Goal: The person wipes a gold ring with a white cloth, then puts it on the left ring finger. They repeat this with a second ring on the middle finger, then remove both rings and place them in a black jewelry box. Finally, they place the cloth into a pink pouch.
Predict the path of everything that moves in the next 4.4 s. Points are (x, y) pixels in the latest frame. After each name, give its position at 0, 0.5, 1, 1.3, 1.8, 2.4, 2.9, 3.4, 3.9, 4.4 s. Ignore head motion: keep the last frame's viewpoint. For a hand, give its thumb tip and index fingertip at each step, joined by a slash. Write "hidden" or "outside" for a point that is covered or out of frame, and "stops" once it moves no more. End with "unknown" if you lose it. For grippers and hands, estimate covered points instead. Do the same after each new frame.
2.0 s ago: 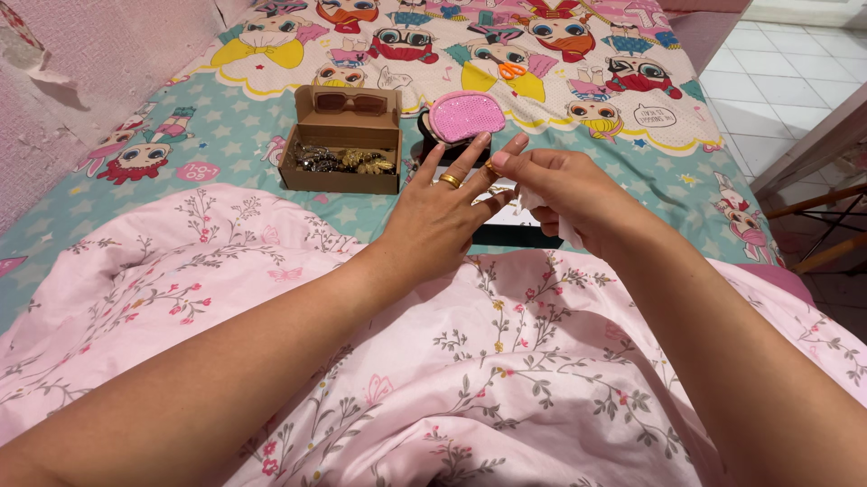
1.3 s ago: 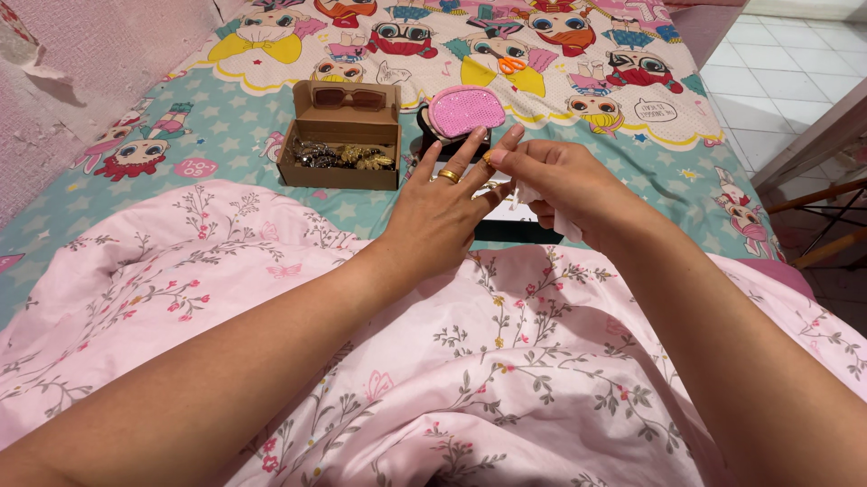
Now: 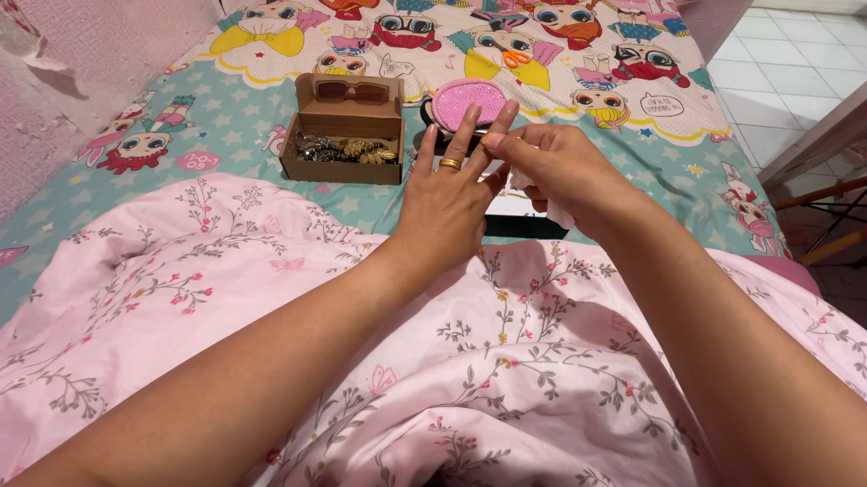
wide ribbed gold ring: (485, 139) (522, 130) (492, 153) (492, 152) (493, 149) (528, 96) (476, 147) (482, 123) (519, 137) (510, 139)
white cloth: (550, 206) (572, 190) (550, 211) (551, 210) (549, 216) (584, 161) (544, 200) (539, 179) (575, 192) (570, 195)
left hand: (474, 205)/(510, 169) (456, 205)/(515, 131) (465, 190)/(523, 121) (461, 193)/(515, 118) (465, 189)/(519, 117) (478, 221)/(508, 192) (487, 245)/(491, 247) (481, 229)/(502, 218) (458, 200)/(515, 131) (503, 171)/(506, 117)
right hand: (492, 140)/(504, 172) (529, 123)/(556, 158) (499, 149)/(524, 183) (515, 143)/(505, 166) (501, 149)/(511, 182) (543, 95)/(531, 111) (479, 149)/(481, 169) (485, 125)/(484, 145) (531, 134)/(516, 153) (518, 138)/(505, 156)

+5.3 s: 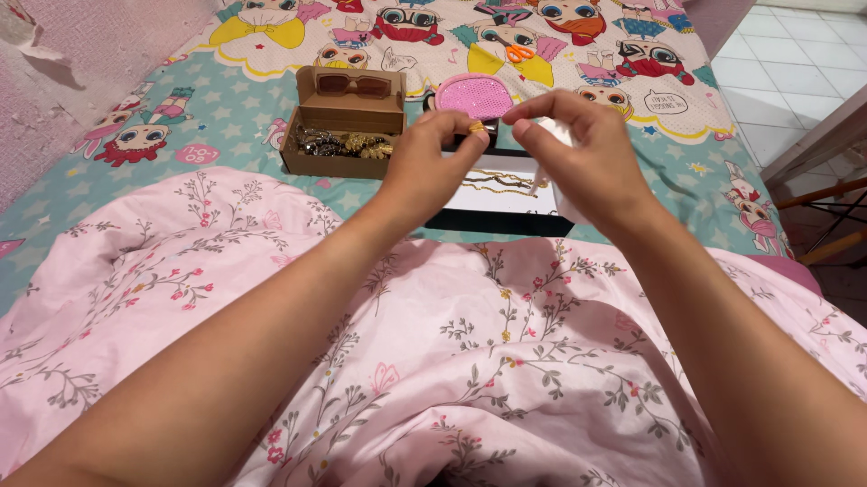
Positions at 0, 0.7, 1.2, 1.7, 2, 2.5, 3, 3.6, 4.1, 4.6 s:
wide ribbed gold ring: (477, 127) (483, 128) (488, 129) (498, 129) (504, 142) (503, 145) (508, 135) (548, 127) (547, 143) (564, 155)
left hand: (483, 137)/(474, 129) (464, 136)/(490, 122) (460, 127)/(486, 115) (475, 138)/(498, 136) (483, 149)/(507, 150) (482, 149)/(508, 153) (491, 144)/(512, 143) (479, 158)/(462, 71) (485, 157)/(466, 75) (482, 182)/(472, 104)
right hand: (514, 123)/(506, 117) (501, 190)/(435, 135) (468, 185)/(402, 135) (469, 194)/(403, 124) (462, 204)/(406, 129) (469, 212)/(405, 137) (474, 196)/(407, 125) (497, 152)/(475, 76) (504, 161)/(475, 100) (531, 187)/(504, 117)

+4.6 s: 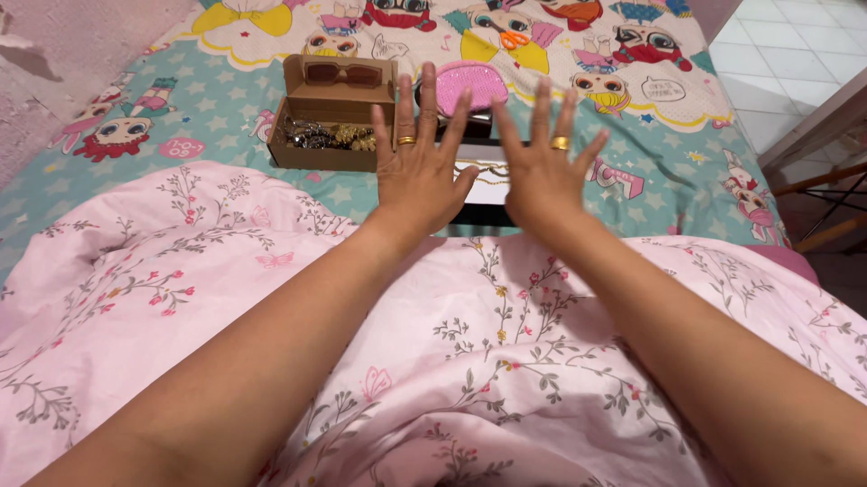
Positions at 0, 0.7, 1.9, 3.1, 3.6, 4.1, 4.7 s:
smooth gold ring: hidden hidden (504, 190) (515, 167) (517, 179) (492, 164) (489, 162)
white cloth: hidden hidden (564, 238) (536, 198) (530, 230) (513, 186) (506, 196)
left hand: (476, 172)/(465, 90) (478, 218)/(497, 153) (506, 204)/(498, 186) (519, 182)/(508, 166) (524, 191)/(514, 178) (499, 172)/(494, 166) (488, 169)/(489, 163)
right hand: (527, 177)/(499, 104) (560, 184)/(552, 175) (504, 191)/(503, 201) (532, 129)/(519, 148) (541, 143)/(523, 163) (513, 160)/(521, 138) (485, 185)/(492, 171)

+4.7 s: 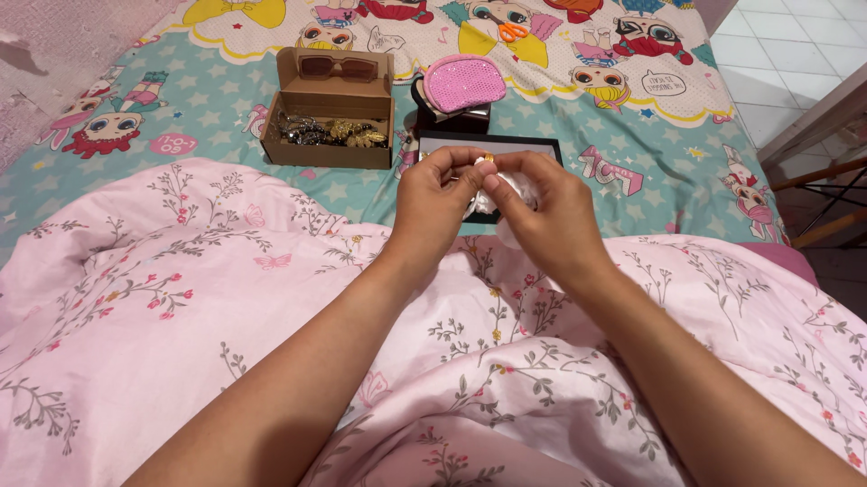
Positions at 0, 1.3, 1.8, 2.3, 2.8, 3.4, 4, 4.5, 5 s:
smooth gold ring: (488, 160) (494, 164) (494, 168) hidden hidden (490, 119) (491, 132) (478, 117) (485, 125)
white cloth: (504, 193) (509, 192) (503, 200) (499, 186) (491, 197) (502, 153) (507, 165) (537, 137) (522, 146)
left hand: (487, 166)/(487, 161) (480, 154)/(487, 186) (493, 175)/(488, 175) (483, 147)/(483, 166) (484, 169)/(486, 176) (480, 111)/(488, 130) (490, 142)/(488, 134) (476, 130)/(476, 118) (486, 135)/(487, 121)
right hand: (484, 182)/(490, 168) (495, 173)/(496, 175) (500, 174)/(490, 190) (500, 164)/(494, 173) (488, 178)/(483, 184) (501, 122)/(492, 133) (502, 131)/(500, 153) (527, 117)/(521, 119) (502, 134)/(510, 122)

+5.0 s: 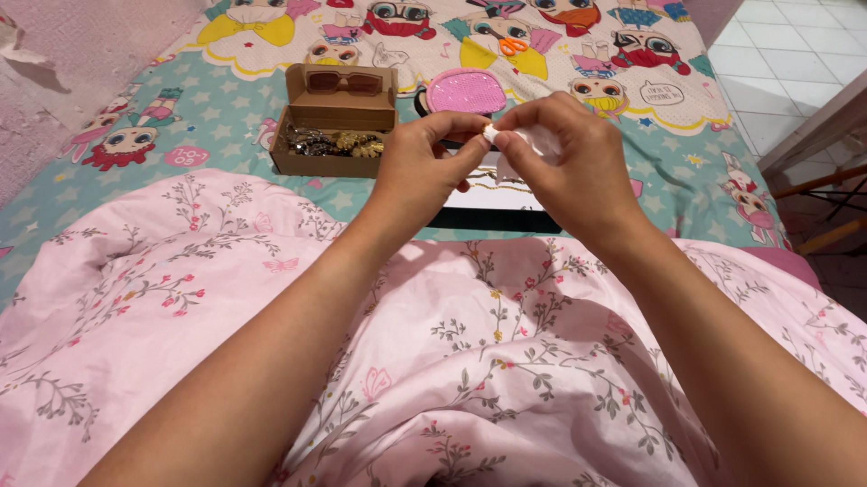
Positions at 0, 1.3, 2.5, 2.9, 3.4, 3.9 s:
smooth gold ring: (486, 130) hidden (487, 120) (491, 113) (479, 98) hidden
white cloth: (522, 149) (514, 133) (538, 126) (525, 148) (504, 150) (517, 123)
left hand: (487, 138)/(488, 126) (488, 136)/(490, 117) (483, 125)/(494, 131) (485, 125)/(495, 124) (470, 108)/(484, 108) (487, 114)/(490, 114)
right hand: (502, 138)/(510, 126) (499, 124)/(505, 112) (522, 109)/(521, 105) (518, 121)/(509, 124) (500, 123)/(491, 128) (503, 98)/(506, 91)

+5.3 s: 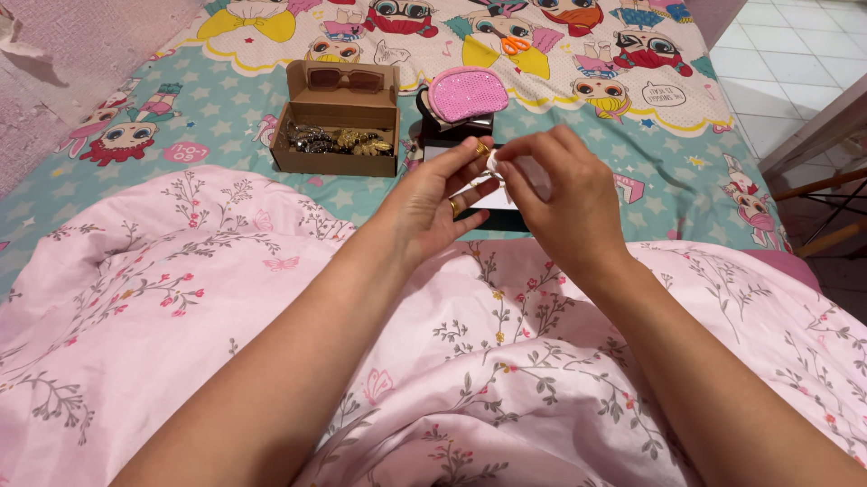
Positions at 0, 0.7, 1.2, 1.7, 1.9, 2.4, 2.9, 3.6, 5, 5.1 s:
smooth gold ring: (482, 146) (496, 150) (494, 151) (492, 152) (488, 157) (478, 168) hidden hidden hidden hidden
white cloth: (515, 174) (514, 182) (517, 191) (503, 187) (506, 185) (509, 184) (510, 180) (513, 175) (530, 180) (534, 178)
left hand: (470, 140)/(486, 145) (494, 157)/(505, 137) (495, 176)/(504, 145) (489, 157)/(495, 157) (475, 142)/(487, 170) (478, 142)/(490, 186) (477, 137)/(493, 181) (480, 136)/(495, 172) (491, 140)/(502, 185) (494, 144)/(509, 174)
right hand: (502, 166)/(507, 155) (513, 153)/(504, 169) (504, 158)/(499, 174) (501, 151)/(490, 172) (492, 161)/(489, 168) (481, 177)/(489, 164) (487, 174)/(492, 159) (493, 169)/(495, 154) (505, 169)/(510, 160) (510, 164)/(516, 159)

